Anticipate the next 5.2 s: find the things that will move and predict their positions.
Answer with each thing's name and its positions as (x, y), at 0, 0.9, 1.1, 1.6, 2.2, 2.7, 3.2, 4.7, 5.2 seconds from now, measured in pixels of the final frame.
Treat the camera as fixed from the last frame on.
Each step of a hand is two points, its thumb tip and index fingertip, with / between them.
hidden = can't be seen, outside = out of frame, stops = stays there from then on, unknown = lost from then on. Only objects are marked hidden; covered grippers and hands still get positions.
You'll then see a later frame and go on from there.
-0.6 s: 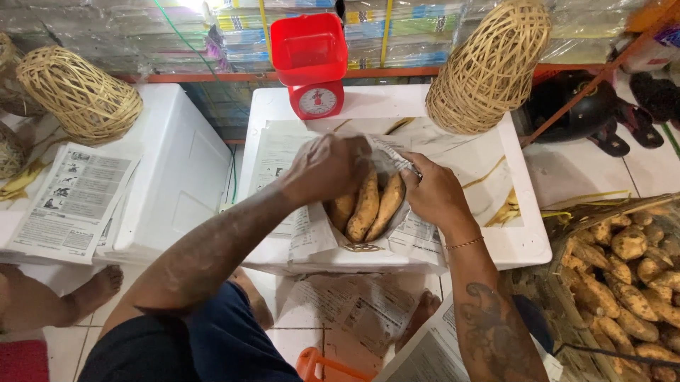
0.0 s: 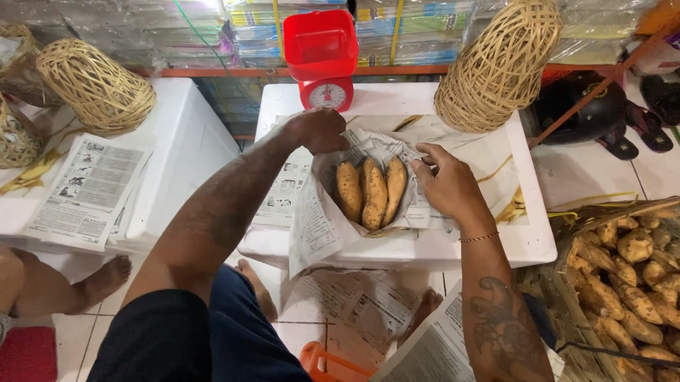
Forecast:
newspaper-lined woven basket of sweet potatoes: (368, 193) (352, 194) (349, 201) (353, 202) (353, 200) (354, 200) (357, 199) stops
left hand: (350, 145)/(340, 142) (312, 206)/(309, 202) (311, 221)/(295, 224) (346, 217)/(338, 231) (342, 210)/(348, 182) (323, 198)/(313, 190) (328, 185)/(318, 179) (351, 333)/(355, 312) (385, 240)/(405, 209)
right hand: (418, 163)/(420, 146) (401, 193)/(414, 195) (397, 201)/(405, 207) (404, 199)/(408, 206) (402, 191)/(399, 193) (396, 181)/(398, 191) (408, 180)/(406, 176) (400, 178)/(402, 179) (401, 187)/(396, 173)

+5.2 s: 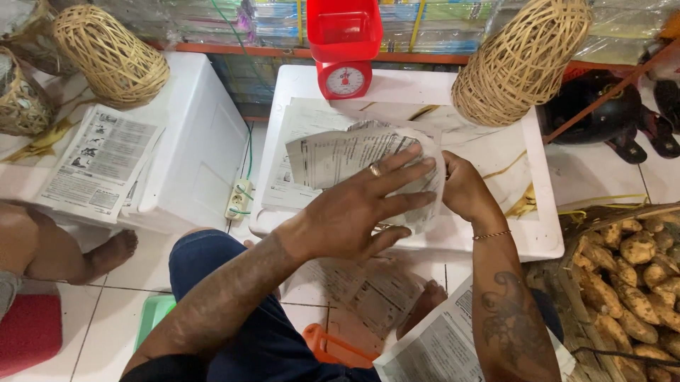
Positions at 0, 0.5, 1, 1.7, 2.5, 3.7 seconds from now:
left hand: (408, 228)/(432, 198) (389, 246)/(380, 240) (425, 266)/(429, 267) (436, 174)/(440, 146) (325, 178)/(320, 170) (353, 204)/(296, 162)
right hand: (419, 177)/(414, 162) (417, 173)/(430, 173) (420, 178)/(429, 172) (419, 185)/(427, 181) (416, 183)/(428, 176) (496, 110)/(507, 113)

